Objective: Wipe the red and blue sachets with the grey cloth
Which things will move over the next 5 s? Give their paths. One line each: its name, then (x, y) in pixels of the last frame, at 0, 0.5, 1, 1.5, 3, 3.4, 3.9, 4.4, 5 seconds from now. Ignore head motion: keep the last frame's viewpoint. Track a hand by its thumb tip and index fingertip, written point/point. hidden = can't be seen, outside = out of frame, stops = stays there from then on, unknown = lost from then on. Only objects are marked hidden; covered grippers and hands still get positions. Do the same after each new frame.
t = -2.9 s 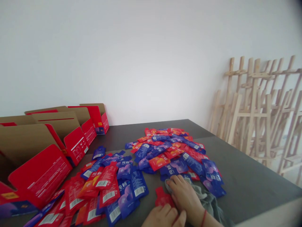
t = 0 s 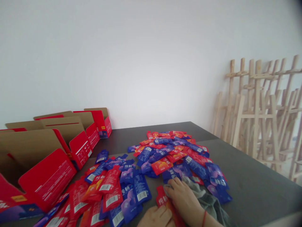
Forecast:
grey cloth: (203, 198) (200, 194) (198, 190) (196, 189) (202, 192) (205, 199) (205, 200) (202, 195) (200, 202)
red sachet: (166, 203) (164, 200) (135, 189) (114, 172) (129, 170) stops
blue sachet: hidden hidden hidden hidden hidden (164, 195) (167, 208) (168, 210) (166, 206)
right hand: (169, 194)/(166, 192) (166, 194)/(162, 193) (187, 203)/(171, 190) (186, 204)/(169, 191) (185, 205)/(168, 190) (186, 202)/(170, 187) (172, 212)/(168, 211) (172, 196)/(165, 193) (165, 217)/(164, 215)

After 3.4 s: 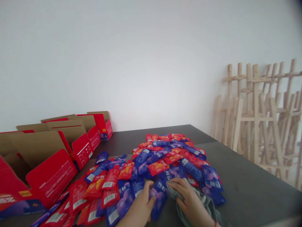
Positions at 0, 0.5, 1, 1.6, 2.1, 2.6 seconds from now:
grey cloth: (198, 201) (199, 202) (196, 197) (194, 203) (199, 198) (205, 202)
blue sachet: (159, 195) (161, 209) (163, 211) (161, 207) (163, 208) (161, 198)
right hand: (180, 203)/(165, 188) (166, 213)/(163, 212) (168, 197)/(161, 194) (160, 217)/(159, 215) (174, 200)/(164, 194) (188, 208)/(173, 196)

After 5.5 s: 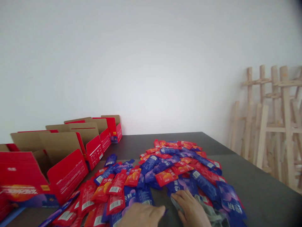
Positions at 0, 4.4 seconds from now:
grey cloth: (208, 213) outside
blue sachet: (145, 202) (135, 189)
left hand: (157, 213)/(163, 209) outside
right hand: (185, 214)/(171, 197) outside

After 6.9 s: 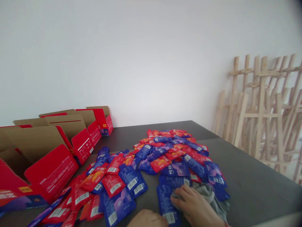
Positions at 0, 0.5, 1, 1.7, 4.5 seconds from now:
grey cloth: (208, 199) (205, 192) (204, 191) (205, 189) (200, 195)
blue sachet: (168, 204) (161, 189) (114, 184) stops
right hand: (182, 208)/(172, 202) (186, 195)/(173, 181) (185, 197)/(172, 184) (187, 194)/(174, 182) (178, 210)/(170, 210)

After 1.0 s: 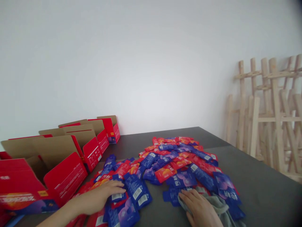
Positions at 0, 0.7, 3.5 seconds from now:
grey cloth: (215, 207) (215, 204) (209, 211)
left hand: (106, 195)/(126, 192) (152, 170)/(151, 166) unknown
right hand: (193, 212)/(178, 196) (195, 209)/(181, 194) (185, 226)/(176, 226)

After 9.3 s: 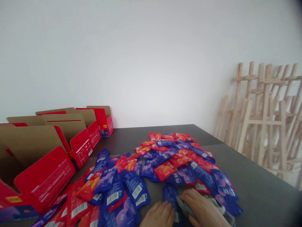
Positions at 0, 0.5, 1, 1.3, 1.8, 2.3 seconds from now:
grey cloth: (213, 207) (201, 192) (205, 199) (202, 204) (206, 198) (206, 208)
blue sachet: (172, 203) (172, 207) (170, 209) (168, 202) (173, 208) (171, 204)
right hand: (193, 218)/(178, 204) (174, 192)/(167, 190) (168, 201)/(168, 201) (163, 215)/(167, 213) (175, 193)/(169, 188) outside

